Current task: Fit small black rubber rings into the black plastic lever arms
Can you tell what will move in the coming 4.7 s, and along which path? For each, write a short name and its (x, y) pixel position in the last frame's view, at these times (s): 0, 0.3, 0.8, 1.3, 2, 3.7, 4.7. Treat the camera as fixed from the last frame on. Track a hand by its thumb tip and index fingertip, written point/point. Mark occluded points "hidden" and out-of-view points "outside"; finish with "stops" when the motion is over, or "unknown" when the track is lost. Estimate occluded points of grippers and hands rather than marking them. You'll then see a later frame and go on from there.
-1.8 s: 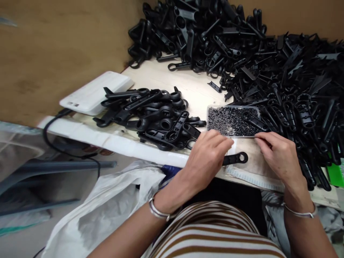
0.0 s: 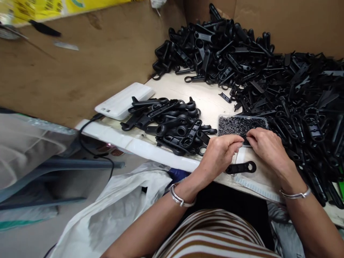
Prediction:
small black rubber ring: hidden hidden hidden hidden (249, 147) (252, 158) hidden
left hand: (240, 143)/(245, 144) (239, 142)/(246, 142) (239, 147)/(241, 149) (237, 148)/(244, 150) (244, 150)/(249, 152) (249, 161)/(250, 156) (239, 173)/(240, 173)
right hand: (251, 136)/(248, 141) (255, 137)/(251, 137) (248, 138)/(247, 142) (249, 139)/(247, 142) (252, 150)/(252, 148) (256, 158)/(251, 159) (256, 172)/(253, 171)

